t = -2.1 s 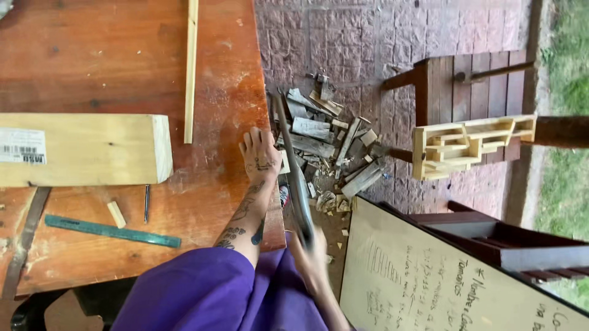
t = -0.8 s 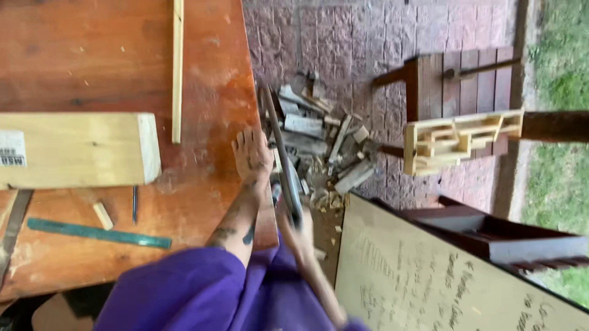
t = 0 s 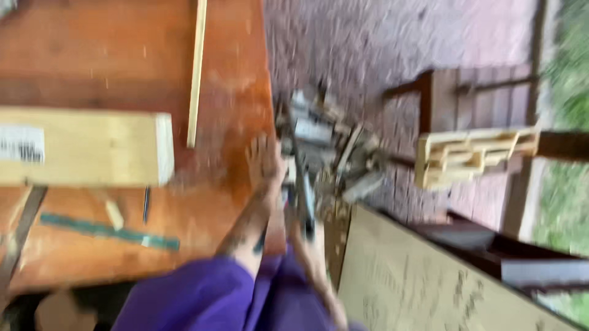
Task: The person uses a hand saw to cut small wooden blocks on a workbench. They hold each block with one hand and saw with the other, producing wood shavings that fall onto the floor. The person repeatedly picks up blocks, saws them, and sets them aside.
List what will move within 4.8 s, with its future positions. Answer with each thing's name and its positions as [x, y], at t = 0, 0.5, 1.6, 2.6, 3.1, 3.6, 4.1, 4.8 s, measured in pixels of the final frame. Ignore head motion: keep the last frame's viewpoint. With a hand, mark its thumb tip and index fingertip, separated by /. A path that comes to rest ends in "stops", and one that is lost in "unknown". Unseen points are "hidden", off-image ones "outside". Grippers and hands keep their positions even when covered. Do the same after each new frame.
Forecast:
metal hacksaw: [300, 170] [304, 183] [297, 143] [396, 159] [359, 213] [368, 218] [367, 224] [360, 220]
small pale wooden block with pencil line: [287, 169] [289, 170] [276, 179] [257, 167] [216, 140] [240, 158] [230, 162] [271, 166]
left hand: [273, 146]/[275, 152] [268, 143]/[274, 151] [286, 194]/[271, 179] [251, 168]/[240, 157] [215, 159]/[211, 139] [228, 161]/[243, 163] [218, 167]/[218, 163] [261, 173]/[265, 165]
right hand: [289, 227]/[291, 237] [297, 250]/[300, 263] [289, 212]/[288, 226] [350, 259]/[350, 276] [336, 275]/[348, 295] [343, 282]/[346, 298] [345, 282]/[351, 305] [339, 282]/[347, 304]

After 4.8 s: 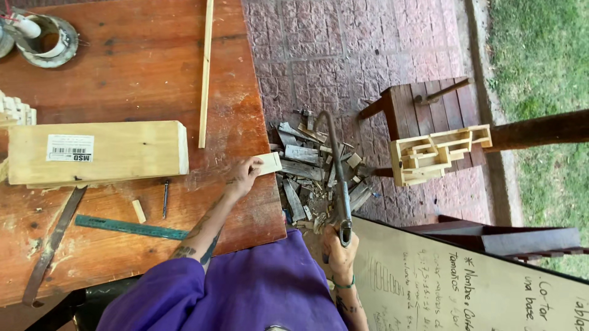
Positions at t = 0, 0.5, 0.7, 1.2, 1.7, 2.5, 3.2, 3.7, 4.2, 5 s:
metal hacksaw: [337, 177] [311, 180] [307, 183] [285, 162] [294, 175] [294, 168] [294, 168] [293, 162] [286, 152] [288, 158]
left hand: [259, 169]/[262, 164] [264, 177]/[265, 149] [263, 170]/[264, 156] [271, 173]/[265, 152] [271, 171]/[266, 151] [266, 147]/[263, 145] [266, 164]/[263, 150] [270, 159]/[268, 152] [267, 155]/[263, 150] [267, 162]/[265, 149]
right hand: [329, 227]/[337, 244] [311, 240]/[318, 252] [306, 241]/[313, 254] [285, 212]/[288, 227] [291, 223]/[295, 233] [292, 208]/[295, 221] [293, 214]/[299, 226] [294, 208]/[296, 217] [287, 191]/[289, 202] [286, 200]/[290, 212]

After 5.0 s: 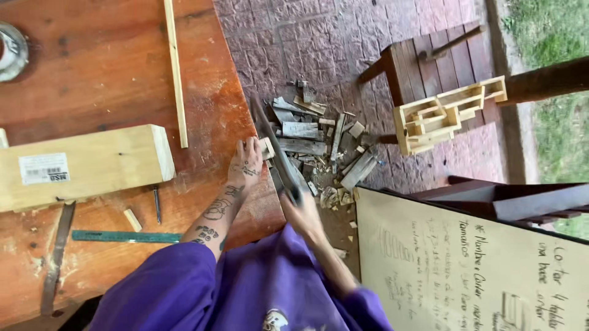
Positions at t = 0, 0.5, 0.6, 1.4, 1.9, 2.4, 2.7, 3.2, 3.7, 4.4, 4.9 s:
metal hacksaw: [277, 152] [290, 170] [274, 141] [275, 148] [290, 168] [276, 150] [290, 147] [284, 149] [278, 150] [275, 149] [275, 156]
small pale wooden block with pencil line: [264, 149] [266, 147] [264, 143] [266, 154] [265, 138] [265, 147] [279, 158] [273, 160] [269, 158] [265, 154] [265, 154]
left hand: [258, 153]/[254, 139] [252, 153]/[255, 140] [256, 147]/[254, 138] [261, 153]/[259, 145] [253, 142]/[251, 133] [253, 146]/[251, 137] [272, 159]/[263, 150] [265, 161]/[261, 151] [266, 168]/[259, 149] [263, 168]/[255, 145] [260, 165]/[255, 143]
right hand: [279, 198]/[285, 209] [297, 225]/[304, 234] [280, 194]/[283, 204] [278, 188]/[282, 201] [289, 220]/[293, 228] [281, 202]/[284, 210] [286, 193]/[289, 202] [286, 193]/[288, 206] [283, 200]/[284, 209] [279, 199]/[282, 209] [274, 199]/[278, 207]

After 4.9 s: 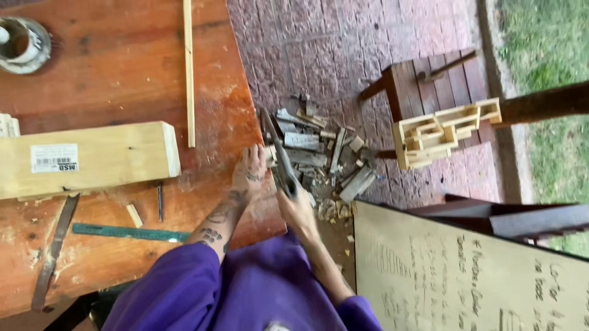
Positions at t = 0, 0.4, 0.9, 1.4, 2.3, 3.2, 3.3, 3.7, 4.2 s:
metal hacksaw: [280, 154] [280, 152] [279, 148] [275, 145] [291, 174] [274, 143] [278, 142] [284, 150] [292, 168]
left hand: [263, 168]/[259, 145] [265, 153]/[260, 151] [266, 172]/[260, 152] [268, 145]/[263, 139] [266, 140]/[263, 143] [257, 135]/[257, 135] [256, 135]/[258, 137] [258, 136]/[260, 139] [262, 132]/[259, 132]
right hand: [276, 196]/[280, 204] [281, 196]/[284, 197] [277, 187]/[280, 194] [273, 184]/[277, 196] [290, 228]/[298, 236] [274, 194]/[282, 197] [277, 189]/[280, 198] [286, 200]/[287, 208] [296, 225]/[303, 237]

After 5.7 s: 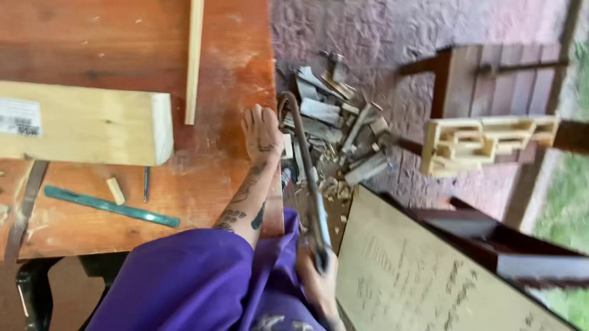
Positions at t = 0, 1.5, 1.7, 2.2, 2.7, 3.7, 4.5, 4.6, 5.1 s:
metal hacksaw: [307, 177] [297, 145] [300, 138] [307, 159] [339, 243] [384, 316] [377, 279] [363, 273] [332, 255]
small pale wooden block with pencil line: [286, 147] [283, 163] [283, 158] [278, 178] [283, 274] [273, 197] [245, 148] [251, 152] [268, 159]
left hand: [262, 120]/[270, 126] [266, 124]/[272, 128] [261, 117]/[265, 127] [280, 190]/[268, 181] [264, 263]/[275, 261] [263, 202]/[255, 202] [242, 150]/[230, 142] [246, 156]/[240, 160] [262, 175]/[257, 151]
right hand: [298, 243]/[297, 254] [277, 191]/[276, 203] [281, 192]/[282, 207] [287, 238]/[293, 249] outside outside outside outside [315, 323]/outside

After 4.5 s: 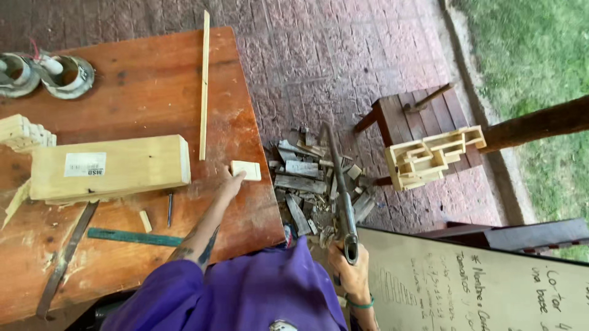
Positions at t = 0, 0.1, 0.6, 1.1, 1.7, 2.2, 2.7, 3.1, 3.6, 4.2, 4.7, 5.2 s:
metal hacksaw: [341, 191] [333, 195] [311, 189] [293, 186] [279, 163] [282, 162] [289, 179] [292, 176] [290, 179] [291, 179] [295, 193] [280, 164]
small pale wooden block with pencil line: [246, 171] [251, 174] [264, 178] [268, 177] [268, 172] [267, 169] [266, 171] [268, 170] [268, 170] [268, 171] [270, 173] [269, 168]
left hand: [244, 171]/[235, 170] [247, 177]/[243, 183] [261, 191]/[255, 173] [266, 190]/[260, 171] [266, 186]/[259, 167] [266, 183]/[258, 164] [264, 182]/[257, 163] [266, 183]/[259, 164] [266, 184]/[259, 166] [268, 186]/[258, 165] [264, 185]/[260, 166] [264, 163]/[257, 160]
right hand: [331, 246]/[338, 263] [326, 248]/[330, 260] [310, 241]/[322, 253] [293, 237]/[303, 245] [279, 198]/[284, 209] [287, 198]/[293, 208] [295, 223]/[300, 232] [296, 215]/[301, 226] [291, 220]/[296, 232] [292, 222]/[295, 231] [301, 243]/[307, 255] [281, 198]/[284, 208]

